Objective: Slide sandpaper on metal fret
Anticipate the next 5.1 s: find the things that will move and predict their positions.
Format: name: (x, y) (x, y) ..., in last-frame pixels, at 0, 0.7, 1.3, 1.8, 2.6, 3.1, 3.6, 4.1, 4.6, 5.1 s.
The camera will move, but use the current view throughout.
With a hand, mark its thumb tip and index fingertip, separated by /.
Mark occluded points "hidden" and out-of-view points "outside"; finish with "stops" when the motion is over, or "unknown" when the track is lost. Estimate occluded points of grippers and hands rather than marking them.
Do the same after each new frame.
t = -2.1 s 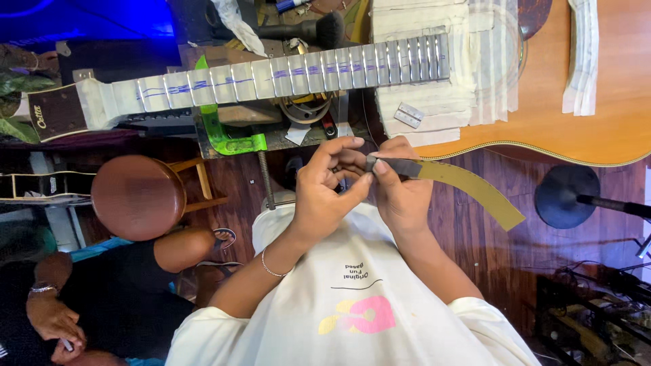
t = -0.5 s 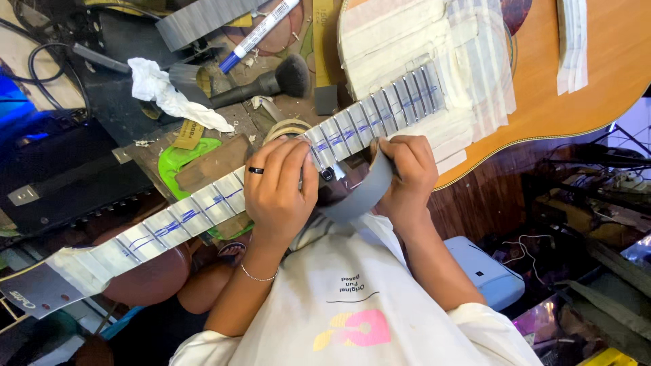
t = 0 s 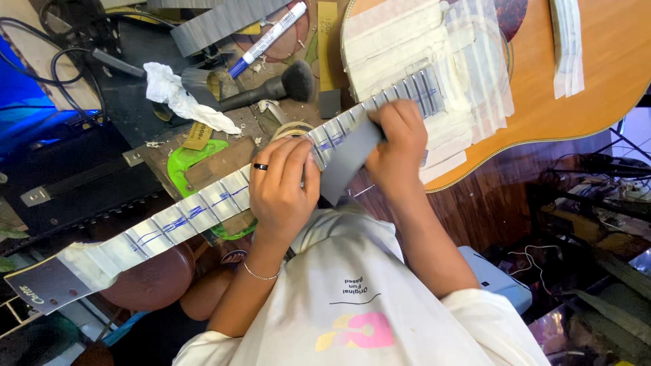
gray sandpaper strip with yellow backing: (352, 155) (361, 177) (341, 120) (360, 173) (363, 173) (360, 160) (343, 122) (355, 161) (366, 176) (352, 150)
right hand: (369, 115)/(371, 120) (374, 139)/(377, 146) (375, 115)/(371, 113) (369, 133)/(377, 140) (370, 134)/(378, 141) (365, 125)/(375, 130) (368, 107)/(368, 112) (363, 125)/(373, 130) (366, 130)/(378, 140) (363, 116)/(373, 123)

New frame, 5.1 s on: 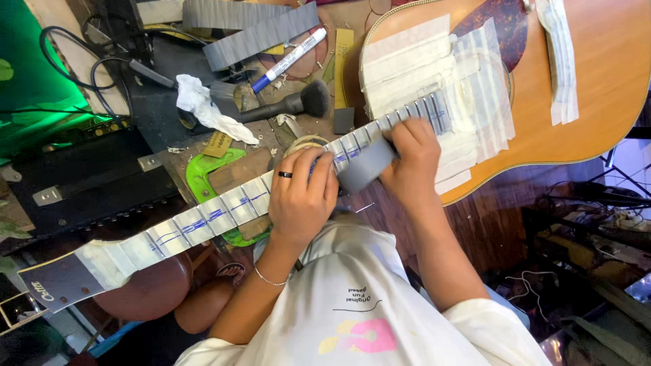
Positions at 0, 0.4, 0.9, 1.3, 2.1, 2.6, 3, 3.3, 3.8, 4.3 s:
gray sandpaper strip with yellow backing: (368, 164) (369, 163) (363, 147) (363, 148) (366, 157) (376, 188) (377, 188) (369, 159) (390, 208) (374, 179)
right hand: (379, 132)/(388, 139) (377, 128)/(387, 136) (382, 127)/(388, 134) (380, 128)/(387, 134) (380, 133)/(389, 140) (385, 151)/(393, 159) (383, 149)/(392, 154) (385, 136)/(389, 142) (384, 160)/(389, 159) (382, 138)/(387, 144)

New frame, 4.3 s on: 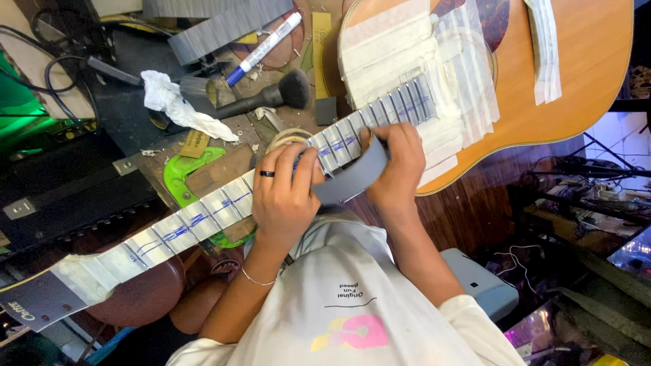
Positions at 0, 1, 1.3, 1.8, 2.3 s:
gray sandpaper strip with yellow backing: (361, 174) (355, 165) (366, 184) (350, 158) (345, 148)
left hand: (314, 159)/(317, 148) (311, 158)/(309, 153) (311, 158)/(310, 149) (313, 163)/(308, 156) (310, 167)/(310, 160)

